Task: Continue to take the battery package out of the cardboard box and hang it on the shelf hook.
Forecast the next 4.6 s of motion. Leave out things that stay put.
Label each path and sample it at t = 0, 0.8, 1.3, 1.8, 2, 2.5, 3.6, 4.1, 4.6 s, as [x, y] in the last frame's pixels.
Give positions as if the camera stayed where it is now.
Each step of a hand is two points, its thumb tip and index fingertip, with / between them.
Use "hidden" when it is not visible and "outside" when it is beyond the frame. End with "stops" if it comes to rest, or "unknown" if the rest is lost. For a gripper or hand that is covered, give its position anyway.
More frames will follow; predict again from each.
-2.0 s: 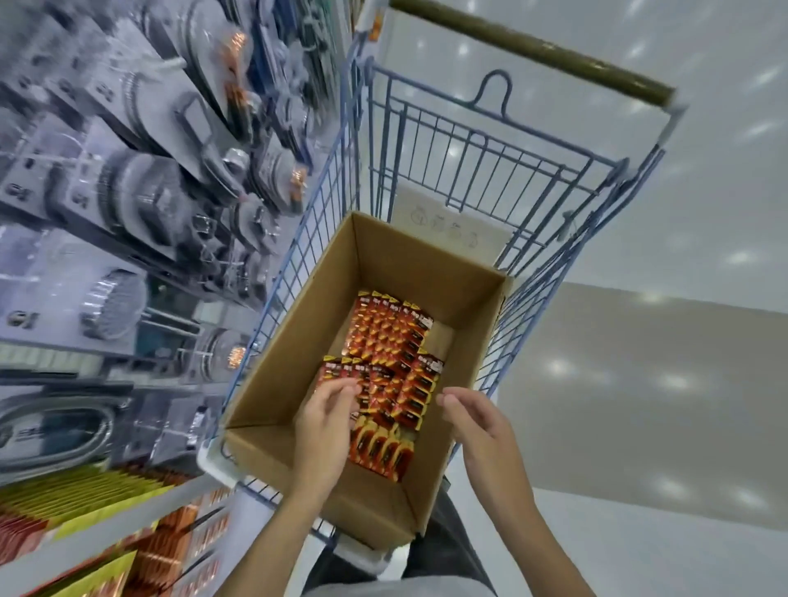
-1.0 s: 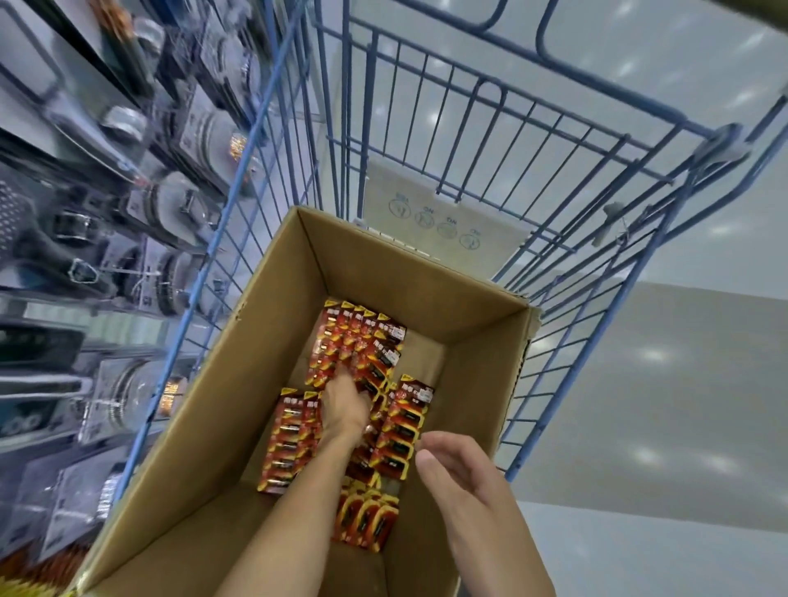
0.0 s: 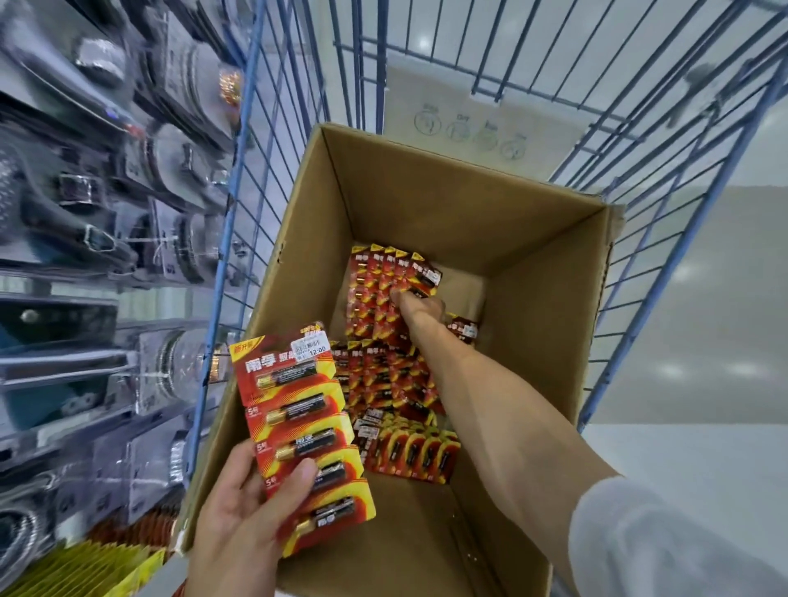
red and yellow battery pack: [302, 439] [221, 584] hidden hidden hidden hidden hidden hidden hidden
red and yellow battery pack: [412, 303] [434, 340] outside hidden hidden hidden hidden hidden hidden
left hand: [323, 471]/[300, 423] outside/[189, 533] unknown
right hand: [389, 285]/[422, 304] [442, 404]/[437, 375] unknown

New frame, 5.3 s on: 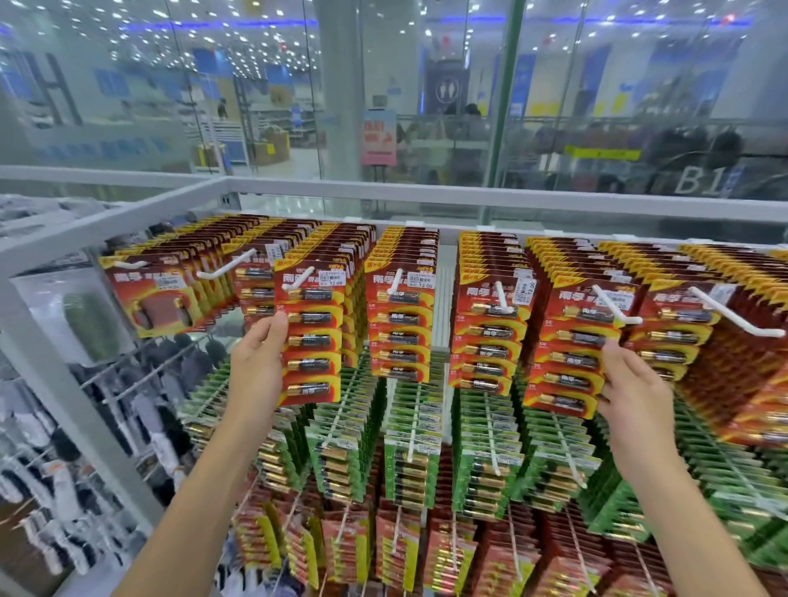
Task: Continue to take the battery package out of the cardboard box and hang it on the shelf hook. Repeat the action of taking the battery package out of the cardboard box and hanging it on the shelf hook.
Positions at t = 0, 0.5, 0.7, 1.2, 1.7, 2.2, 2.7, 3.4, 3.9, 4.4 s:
red and yellow battery pack: [309, 335] [318, 322] [322, 317] stops
left hand: [282, 312]/[304, 317] [281, 326]/[289, 321] [285, 377]/[296, 367] [579, 561]/[582, 558] outside outside outside outside outside outside
right hand: [604, 330]/[587, 337] [613, 361]/[600, 362] [625, 425]/[616, 416] outside unknown

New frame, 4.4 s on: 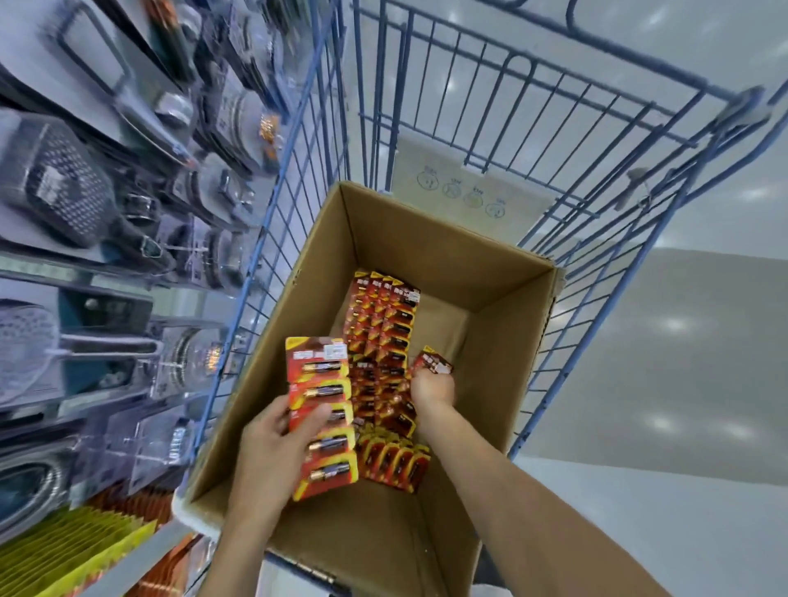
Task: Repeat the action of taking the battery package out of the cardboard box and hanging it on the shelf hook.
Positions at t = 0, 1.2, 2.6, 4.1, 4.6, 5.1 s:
red and yellow battery pack: [321, 417] [200, 539] hidden hidden hidden hidden
left hand: [328, 408]/[323, 398] [146, 567]/[181, 503] unknown
right hand: [421, 372]/[422, 378] [366, 492]/[393, 424] unknown

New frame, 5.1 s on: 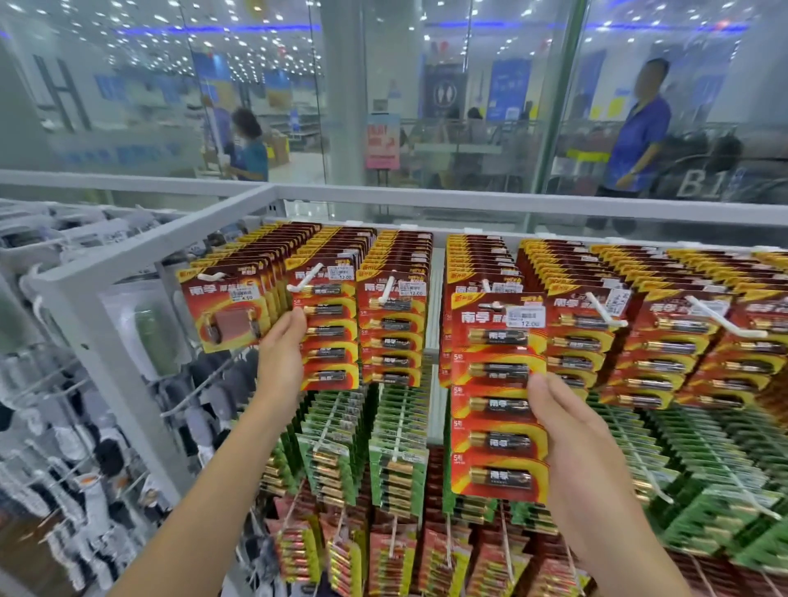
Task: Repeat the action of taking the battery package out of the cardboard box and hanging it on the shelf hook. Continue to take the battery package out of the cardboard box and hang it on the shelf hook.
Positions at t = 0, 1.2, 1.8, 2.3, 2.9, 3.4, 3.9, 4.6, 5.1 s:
red and yellow battery pack: [499, 396] [473, 344] stops
left hand: [300, 308]/[319, 309] [337, 439]/[354, 433] unknown
right hand: [534, 372]/[523, 356] [560, 486]/[547, 478] outside unknown

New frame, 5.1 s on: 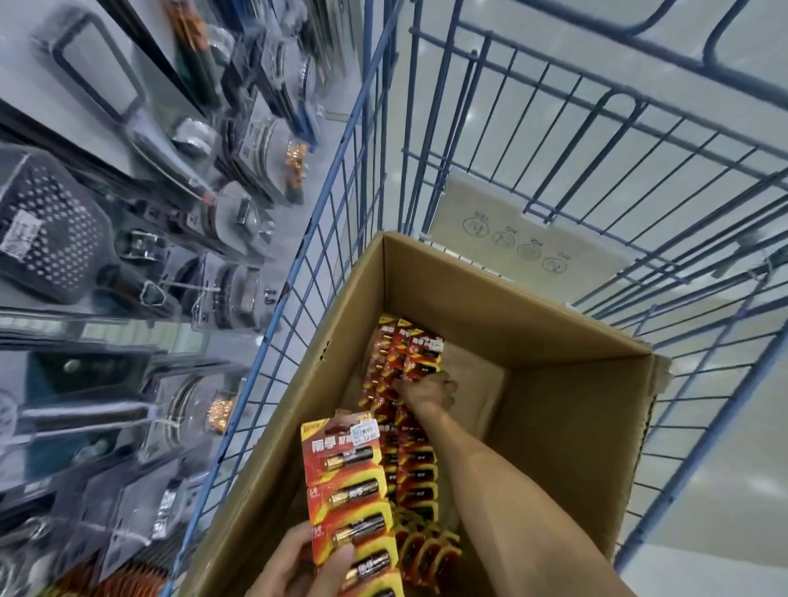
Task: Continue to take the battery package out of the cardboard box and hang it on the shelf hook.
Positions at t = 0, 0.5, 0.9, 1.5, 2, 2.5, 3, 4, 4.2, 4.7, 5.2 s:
red and yellow battery pack: [352, 515] [345, 541] outside hidden hidden hidden hidden hidden hidden hidden hidden
red and yellow battery pack: [417, 372] [411, 371] [431, 411] outside hidden hidden hidden hidden hidden hidden hidden
left hand: outside [356, 595]/[346, 559] outside/[312, 561] unknown
right hand: [393, 381]/[445, 384] [381, 393]/[437, 385] [410, 419]/[424, 403] unknown

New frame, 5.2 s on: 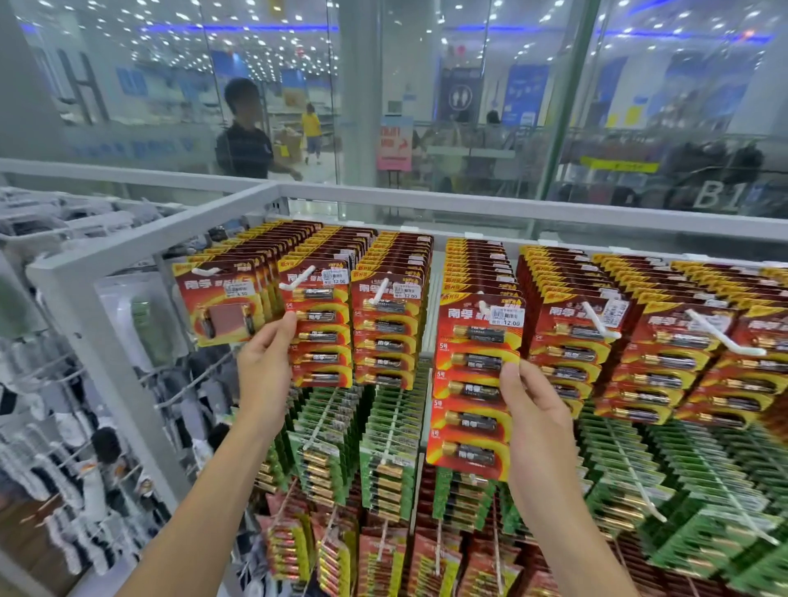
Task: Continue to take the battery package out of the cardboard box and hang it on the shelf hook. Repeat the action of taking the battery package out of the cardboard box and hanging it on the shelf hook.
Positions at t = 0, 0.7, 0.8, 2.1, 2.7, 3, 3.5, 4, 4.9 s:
red and yellow battery pack: [475, 385] [471, 353] [471, 353] hidden hidden hidden hidden hidden hidden
left hand: [295, 314]/[306, 316] [309, 408]/[323, 400] [342, 437]/[359, 433] outside outside outside outside outside outside
right hand: [507, 361]/[477, 359] [544, 449]/[524, 443] [573, 490]/[551, 482] unknown

